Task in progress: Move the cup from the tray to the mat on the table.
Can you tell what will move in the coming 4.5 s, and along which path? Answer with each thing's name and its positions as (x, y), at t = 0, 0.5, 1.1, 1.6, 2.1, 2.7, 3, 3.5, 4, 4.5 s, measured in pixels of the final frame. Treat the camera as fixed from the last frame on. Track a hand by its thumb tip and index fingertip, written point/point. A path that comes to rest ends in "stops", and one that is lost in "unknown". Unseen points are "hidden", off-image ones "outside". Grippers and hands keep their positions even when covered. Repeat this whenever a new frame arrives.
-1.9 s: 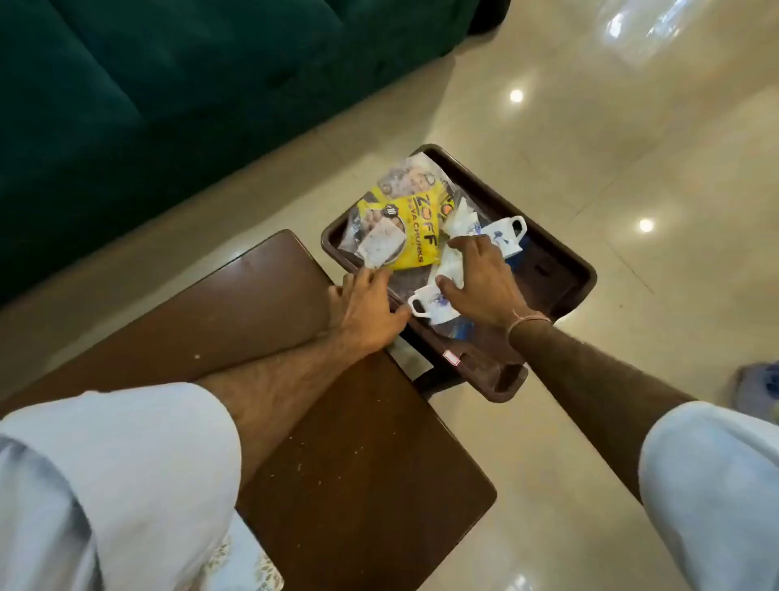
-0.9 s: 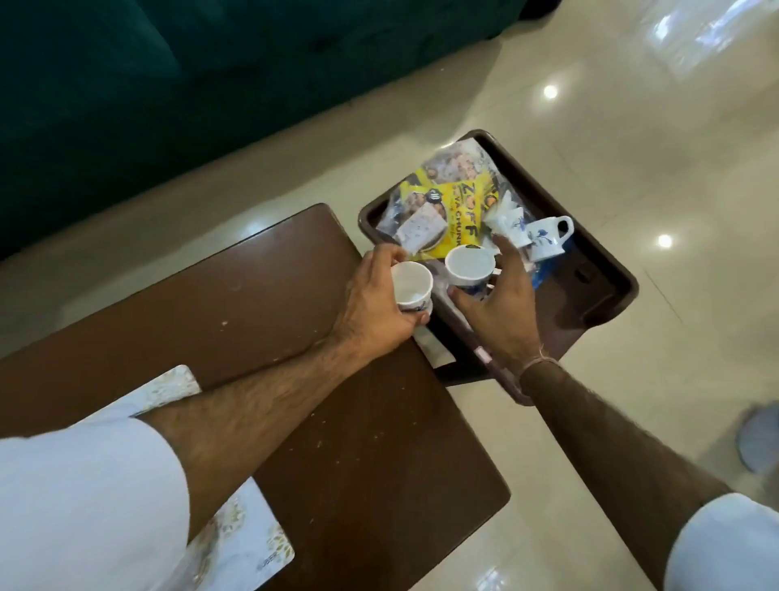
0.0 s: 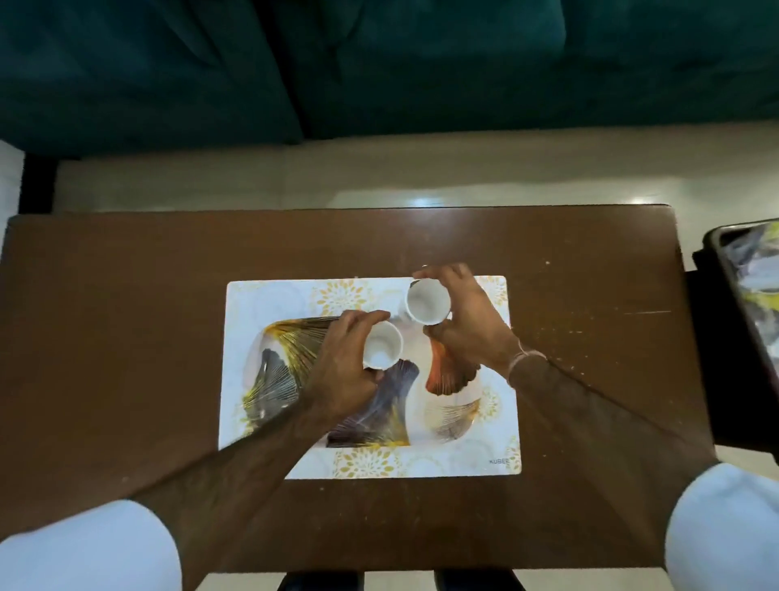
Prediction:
white cup with blue flowers: (381, 345) (353, 411) stops
white cup with blue flowers: (427, 301) (357, 352) (346, 370) hidden hidden hidden hidden hidden (348, 365) (348, 365)
white cup with blue flowers: outside outside outside outside outside outside outside outside (659, 317) (444, 391)
white cup with blue flowers: outside outside outside outside outside outside outside outside (772, 318) (478, 332)
left hand: (389, 371)/(386, 316) (342, 437)/(353, 381) (337, 437)/(310, 380) (388, 318)/(376, 286) (600, 303)/(591, 277) outside outside outside (697, 335)/(651, 296) (477, 386)/(430, 382)
right hand: (426, 328)/(419, 277) (381, 356)/(330, 341) (381, 378)/(307, 349) (418, 328)/(407, 282) (640, 297)/(650, 259) outside outside outside (741, 332)/outside (459, 363)/(478, 311)

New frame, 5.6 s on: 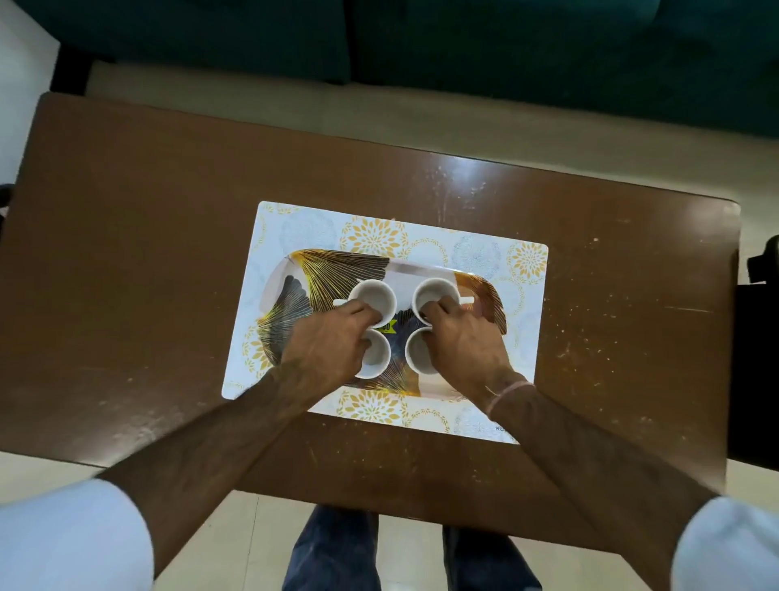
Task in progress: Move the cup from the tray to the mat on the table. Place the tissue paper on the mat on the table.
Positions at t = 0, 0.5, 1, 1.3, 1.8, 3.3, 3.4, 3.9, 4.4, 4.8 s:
white cup with blue flowers: (422, 351) (400, 351) stops
white cup with blue flowers: (436, 300) (414, 301) stops
left hand: (370, 339)/(380, 312) (360, 323)/(368, 310) (365, 341)/(364, 295) (426, 295)/(420, 273) (676, 302)/(676, 279) outside outside outside outside outside/(754, 288)
right hand: (433, 336)/(428, 308) (408, 336)/(406, 315) (399, 346)/(403, 307) (450, 313)/(473, 275) (716, 312)/(739, 293) outside outside outside outside outside

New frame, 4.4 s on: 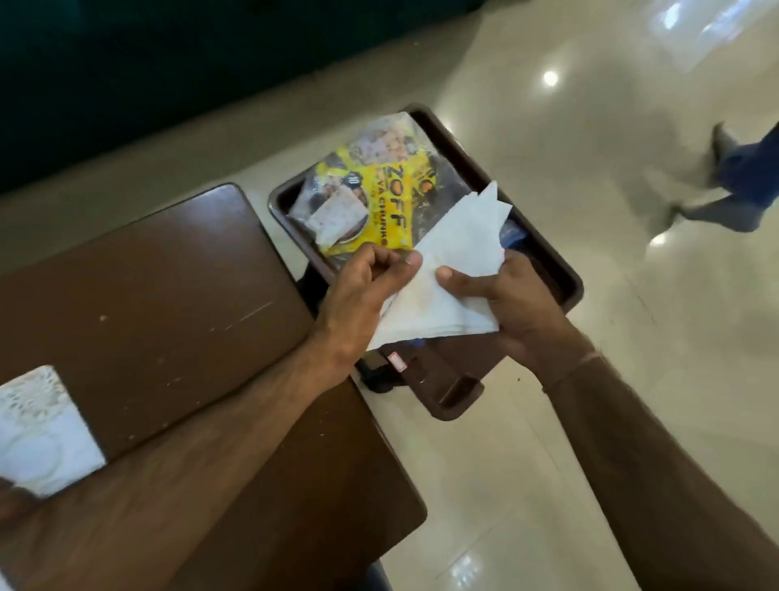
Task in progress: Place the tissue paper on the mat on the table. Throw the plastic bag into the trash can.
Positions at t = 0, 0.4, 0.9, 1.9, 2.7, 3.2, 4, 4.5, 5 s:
folded white tissue paper: (444, 278) (174, 324) outside outside outside hidden hidden hidden hidden
clear zip bag with blue seal: (389, 201) (389, 201) (389, 201) (389, 201) (389, 201) (389, 201) (400, 215) (388, 226) (366, 244)
yellow Zoff soya chunks packet: (359, 210) (359, 210) (359, 210) (359, 210) (359, 210) (359, 210) (359, 210) (380, 245) (402, 283)
yellow Zoff soya chunks packet: (396, 149) (396, 149) (396, 149) (396, 149) (396, 149) (396, 149) (396, 149) (407, 177) (421, 209)
left hand: (418, 255)/(407, 273) (149, 356)/(138, 333) outside outside (89, 472)/(93, 452) (349, 300)/(345, 293) (443, 254)/(431, 254) (335, 147)/(342, 149) (299, 138)/(299, 141)
right hand: (440, 275)/(441, 257) (149, 307)/(176, 284) outside (28, 560)/(83, 498) (110, 429)/(158, 388) (407, 268)/(415, 271) (435, 242)/(431, 237) unknown

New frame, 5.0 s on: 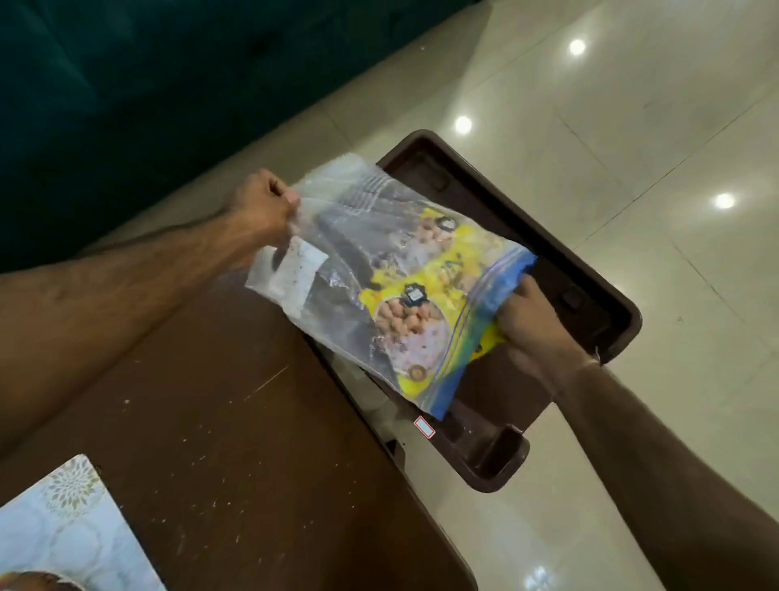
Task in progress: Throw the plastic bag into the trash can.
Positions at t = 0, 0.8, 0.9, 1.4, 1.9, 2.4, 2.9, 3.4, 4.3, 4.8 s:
clear zip bag with blue seal: (383, 280) (241, 201) (131, 173) hidden hidden hidden hidden hidden outside outside
yellow Zoff soya chunks packet: (420, 335) (487, 375) stops
yellow Zoff soya chunks packet: (432, 250) (470, 309) stops
left hand: (294, 192)/(294, 195) (100, 193)/(119, 175) outside unknown
right hand: (473, 297)/(466, 273) (278, 198)/(316, 31) (168, 173)/outside unknown

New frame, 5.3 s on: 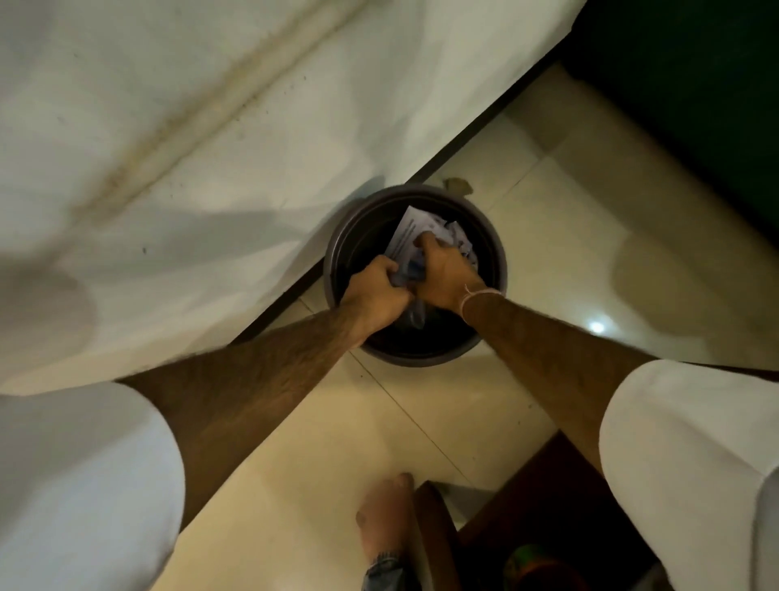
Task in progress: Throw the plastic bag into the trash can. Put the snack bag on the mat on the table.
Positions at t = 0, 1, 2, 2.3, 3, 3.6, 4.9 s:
clear zip bag with blue seal: (413, 283) (440, 305) stops

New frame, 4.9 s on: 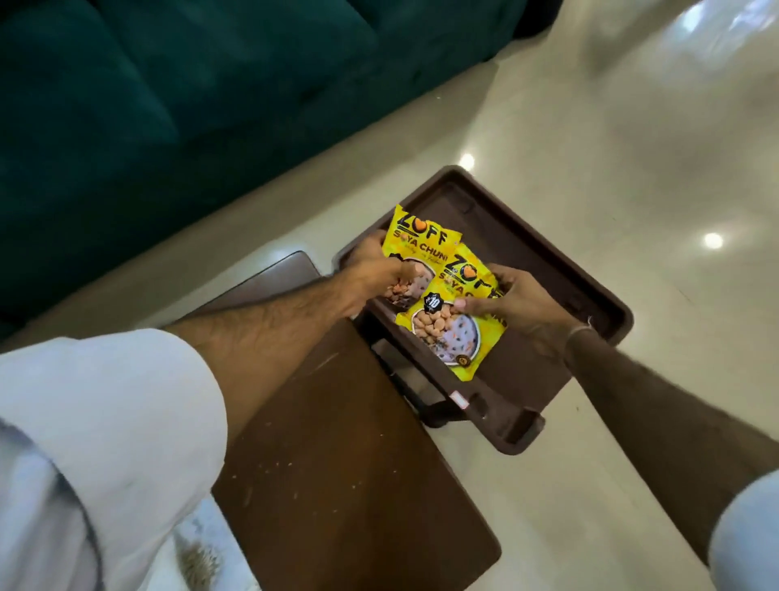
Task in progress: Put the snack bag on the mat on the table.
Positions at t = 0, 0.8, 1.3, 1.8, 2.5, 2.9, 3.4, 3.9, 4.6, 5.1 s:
yellow Zoff soya chunks packet: (453, 317) (116, 474) (118, 581) (149, 580) (160, 535) (192, 503) (197, 498) (188, 498) (155, 565) (151, 575)
yellow Zoff soya chunks packet: (416, 253) (69, 444) outside outside outside stops
left hand: (422, 275)/(409, 249) outside outside outside outside outside/(90, 580) outside/(162, 588) outside/(168, 586) outside outside
right hand: (458, 308)/(459, 288) (78, 488)/(77, 463) outside/(71, 585) outside/(107, 572) (124, 535)/(119, 539) (138, 514)/(159, 492) (152, 506)/(165, 493) (148, 504)/(146, 499) (111, 576)/(125, 549) outside/(109, 538)

